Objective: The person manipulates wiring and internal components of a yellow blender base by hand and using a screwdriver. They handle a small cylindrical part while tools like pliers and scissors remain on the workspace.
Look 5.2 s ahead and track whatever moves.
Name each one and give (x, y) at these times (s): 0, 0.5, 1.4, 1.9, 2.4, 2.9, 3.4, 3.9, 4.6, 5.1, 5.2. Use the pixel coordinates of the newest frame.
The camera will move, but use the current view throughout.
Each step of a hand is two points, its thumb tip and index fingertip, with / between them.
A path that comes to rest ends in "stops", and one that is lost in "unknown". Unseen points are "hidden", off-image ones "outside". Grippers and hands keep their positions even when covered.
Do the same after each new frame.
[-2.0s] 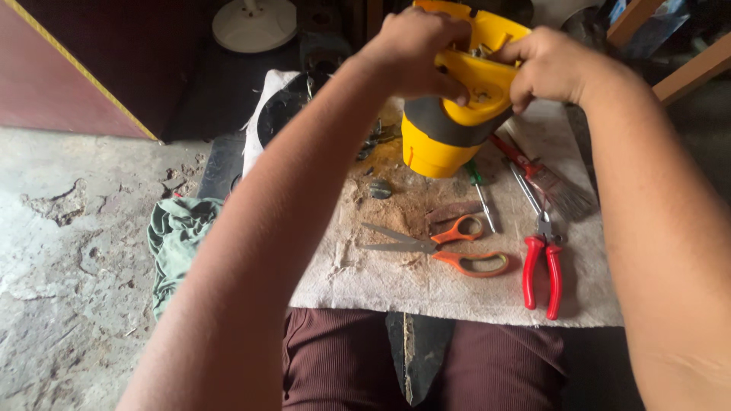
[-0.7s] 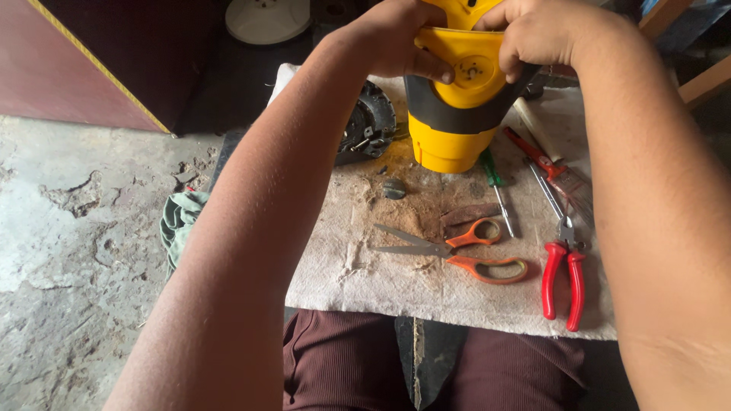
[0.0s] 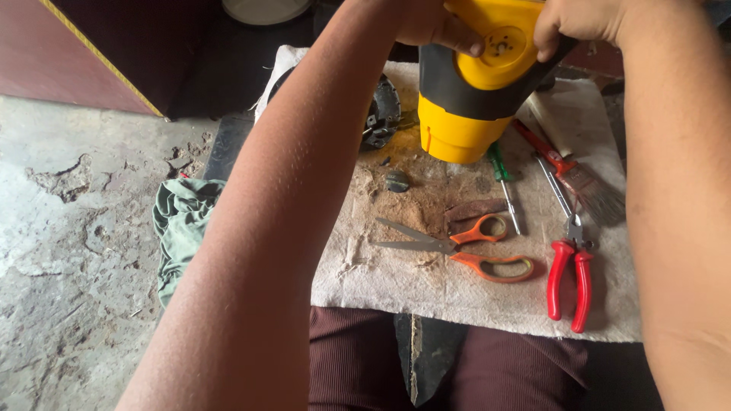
yellow blender base: (482, 71) (482, 70) (493, 92) (487, 94) (490, 93) (487, 94) (486, 94) (488, 93) (477, 83) stops
black round vented cover: (371, 112) (371, 112) (371, 112) (325, 119) (327, 119) (328, 119) (329, 120) (337, 126) stops
small dark round knob: (397, 182) (397, 182) (397, 182) (397, 182) (397, 182) (397, 182) (397, 182) (397, 182) (450, 125) (458, 117) (460, 115)
left hand: (479, 50)/(470, 18) (478, 49)/(468, 18) (358, 171)/(350, 140) (339, 190)/(353, 174) (348, 185)/(352, 176) (350, 167)/(351, 166) (344, 147)/(347, 148) (381, 177)/(391, 181) (448, 132)/(444, 124) (455, 123)/(447, 121) (458, 121)/(449, 122)
right hand: (539, 51)/(540, 47) (540, 51)/(543, 44) (550, 148)/(503, 108) (536, 151)/(492, 109) (536, 152)/(492, 108) (533, 153)/(491, 110) (535, 154)/(490, 110) (536, 150)/(492, 109) (517, 112)/(479, 76) (504, 118)/(469, 74) (505, 120)/(472, 73)

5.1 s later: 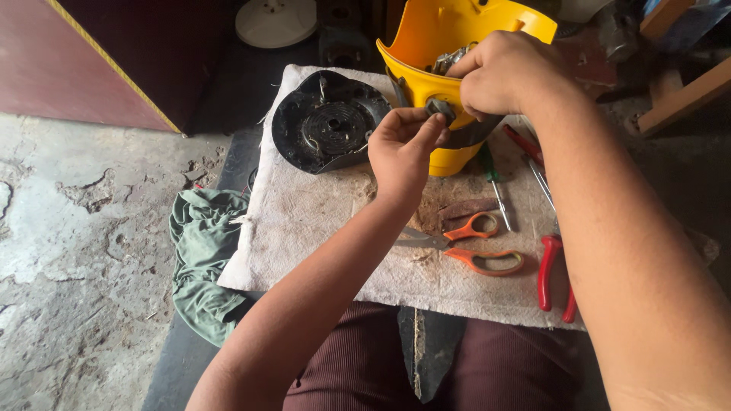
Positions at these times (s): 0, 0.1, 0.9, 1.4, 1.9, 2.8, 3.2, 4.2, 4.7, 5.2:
yellow blender base: (459, 80) (460, 79) (466, 82) (467, 81) (469, 83) (468, 85) stops
small dark round knob: (440, 111) (441, 109) (449, 119) hidden hidden hidden (456, 134) stops
left hand: (438, 117)/(432, 116) (440, 115)/(433, 117) (459, 128)/(442, 120) (458, 138)/(451, 128) (457, 143)/(455, 137) (451, 140)/(464, 125) (444, 139)/(445, 108) (448, 140)/(450, 113) (459, 148)/(448, 112) (456, 143)/(447, 111)
right hand: (482, 111)/(450, 72) (483, 112)/(453, 72) (485, 114)/(459, 83) (490, 112)/(455, 86) (491, 114)/(459, 86) (491, 125)/(466, 100) (474, 151)/(468, 97) (475, 144)/(469, 102) stops

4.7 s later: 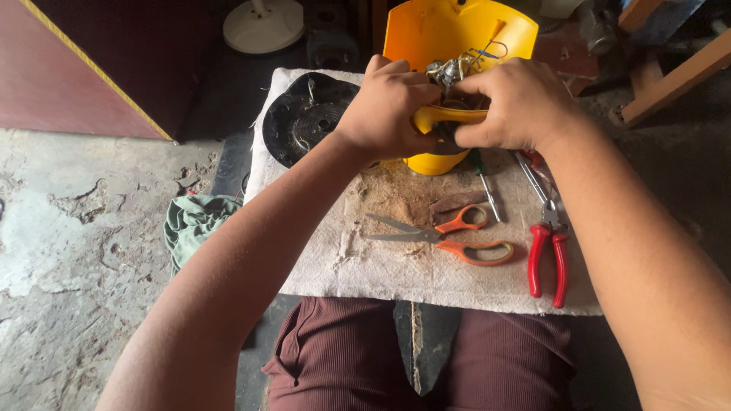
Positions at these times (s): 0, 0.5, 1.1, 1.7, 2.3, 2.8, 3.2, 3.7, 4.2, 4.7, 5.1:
left hand: (447, 142)/(434, 108) (444, 138)/(434, 106) (449, 141)/(439, 106) (441, 143)/(442, 106) (455, 147)/(441, 106) (452, 146)/(438, 109) (439, 139)/(442, 106) (439, 144)/(443, 110) (428, 141)/(452, 94) (432, 131)/(458, 99) (435, 132)/(457, 101)
right hand: (463, 139)/(459, 95) (463, 137)/(458, 93) (464, 141)/(456, 100) (467, 141)/(459, 99) (471, 147)/(462, 103) (468, 147)/(459, 97) (470, 142)/(461, 95) (477, 143)/(458, 91) (477, 145)/(462, 66) (465, 149)/(482, 140) (444, 148)/(472, 154)

